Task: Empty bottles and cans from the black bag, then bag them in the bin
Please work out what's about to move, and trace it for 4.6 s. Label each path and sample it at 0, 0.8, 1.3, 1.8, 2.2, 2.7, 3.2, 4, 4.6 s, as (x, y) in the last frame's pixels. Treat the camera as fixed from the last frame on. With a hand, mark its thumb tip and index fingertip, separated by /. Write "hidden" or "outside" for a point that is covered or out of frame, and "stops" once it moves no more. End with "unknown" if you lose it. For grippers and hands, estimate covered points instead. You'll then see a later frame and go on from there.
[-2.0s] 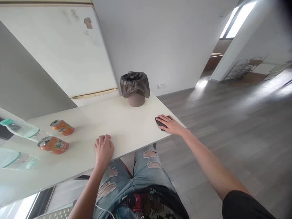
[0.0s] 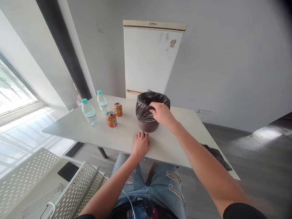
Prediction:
clear bottle with teal cap: (90, 113) (90, 113) (90, 112) (129, 73) (156, 107) hidden hidden hidden hidden
clear bottle with teal cap: (103, 103) (103, 103) (103, 103) (103, 103) (103, 103) (103, 103) (100, 101) (127, 61) (155, 101)
left hand: (146, 140)/(147, 138) (146, 138)/(148, 137) (94, 104)/(84, 98) (121, 59)/(106, 44) (150, 84)/(148, 92) (115, 117)/(110, 111) (104, 102)/(97, 98) (127, 46)/(120, 37) (166, 86)/(160, 89)
right hand: (150, 108)/(148, 108) (171, 136)/(172, 139) stops

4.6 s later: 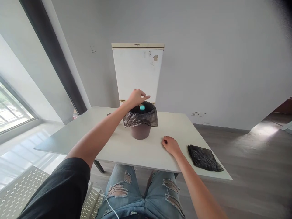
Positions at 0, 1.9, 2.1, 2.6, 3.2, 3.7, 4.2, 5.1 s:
black trash bag: (141, 116) (141, 116) (141, 116) (141, 116) (141, 116) (140, 114) (141, 103) (144, 105)
orange soda can: hidden (111, 119) (109, 121) (137, 98) (136, 107) (136, 107) (136, 107) hidden
left hand: (150, 96)/(146, 99) (115, 123)/(113, 115) (114, 120)/(113, 117) (136, 89)/(133, 90) (138, 99)/(134, 105) (129, 107)/(126, 110) (122, 89)/(119, 90) (124, 99)/(131, 102)
right hand: (164, 140)/(166, 144) (164, 141)/(165, 144) (164, 141)/(166, 144) (164, 140)/(166, 144) (164, 140)/(165, 144) (164, 131)/(164, 137) (163, 91)/(167, 92) (157, 112)/(157, 108)

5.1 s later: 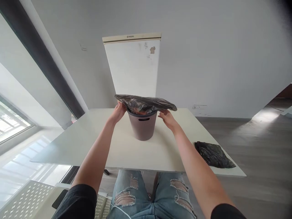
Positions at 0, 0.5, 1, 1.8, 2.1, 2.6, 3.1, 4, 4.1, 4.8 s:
black trash bag: (145, 105) (145, 104) (145, 104) (146, 107) (144, 108) (143, 109) (144, 108) (143, 96) (146, 93) (190, 114)
left hand: (123, 101)/(130, 103) (135, 82)/(136, 89) (144, 94)/(143, 92) (141, 102)/(144, 101) (142, 101)/(136, 103) (148, 97)/(138, 101) (136, 100)/(134, 99) (127, 125)/(129, 127) (129, 128)/(129, 132) (130, 131)/(131, 132)
right hand: (160, 112)/(159, 107) (153, 88)/(154, 90) (144, 95)/(147, 96) (149, 107)/(149, 104) (150, 106)/(144, 107) (145, 102)/(145, 107) (156, 103)/(159, 108) (147, 83)/(149, 87) (152, 74)/(155, 80) (206, 103)/(209, 107)

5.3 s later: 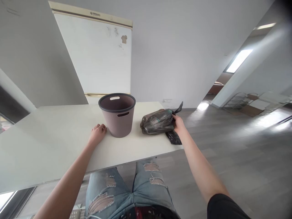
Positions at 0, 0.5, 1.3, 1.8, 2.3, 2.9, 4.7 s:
black trash bag: (158, 122) (160, 128) stops
spare black trash bag: (174, 137) (180, 138) (139, 168) (128, 171) (127, 174) (132, 187) (127, 177)
left hand: (105, 128)/(105, 129) (105, 128)/(105, 130) (133, 159)/(129, 164) (111, 155)/(109, 155) (115, 165)/(116, 166) (89, 179)/(100, 165) (106, 158)/(109, 161)
right hand: (170, 114)/(169, 115) (175, 143)/(176, 136) (152, 151)/(148, 155) (144, 160)/(143, 163) (144, 162)/(141, 163) (158, 155)/(158, 150) (130, 168)/(134, 177)

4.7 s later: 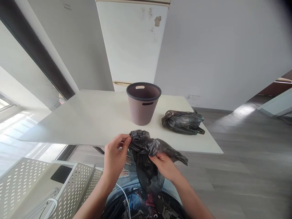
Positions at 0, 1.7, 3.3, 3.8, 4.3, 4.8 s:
spare black trash bag: (151, 157) (165, 155) (173, 134) (130, 125) (135, 120) (142, 107)
left hand: (130, 138)/(132, 141) (148, 188)/(170, 199) (133, 177)/(148, 185) (99, 157)/(103, 146) (100, 158)/(100, 145) (117, 101)/(123, 103)

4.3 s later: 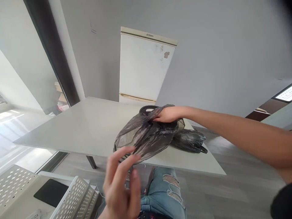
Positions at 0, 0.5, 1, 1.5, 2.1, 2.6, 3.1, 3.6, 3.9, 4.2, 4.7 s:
mauve plastic bin: (148, 112) (148, 112) (148, 112) (148, 112) (155, 133) (172, 112) (182, 118) stops
black trash bag: (188, 141) (188, 141) (188, 141) (188, 141) (188, 141) (188, 141) (188, 141) (187, 139) (168, 134) (146, 126) (144, 118)
spare black trash bag: (148, 133) (154, 121) (155, 123) (155, 126) (153, 125) (174, 101) (185, 108) (188, 110) stops
left hand: (134, 166)/(138, 154) (134, 113)/(136, 115) (136, 134)/(132, 123) (142, 139)/(135, 126) (122, 138)/(122, 134) (122, 138)/(122, 134) (121, 138)/(121, 134) (122, 138)/(122, 134) (123, 138)/(122, 134) (126, 135)/(124, 132) (136, 109)/(134, 112)
right hand: (153, 120)/(152, 120) (152, 103)/(151, 102) (179, 111)/(172, 107) (176, 136)/(173, 134) (154, 135)/(158, 131) (175, 107)/(179, 103) (181, 112)/(184, 106) (210, 137)/(203, 138) (181, 134)/(177, 134) (159, 126)/(157, 128) (160, 121)/(159, 120)

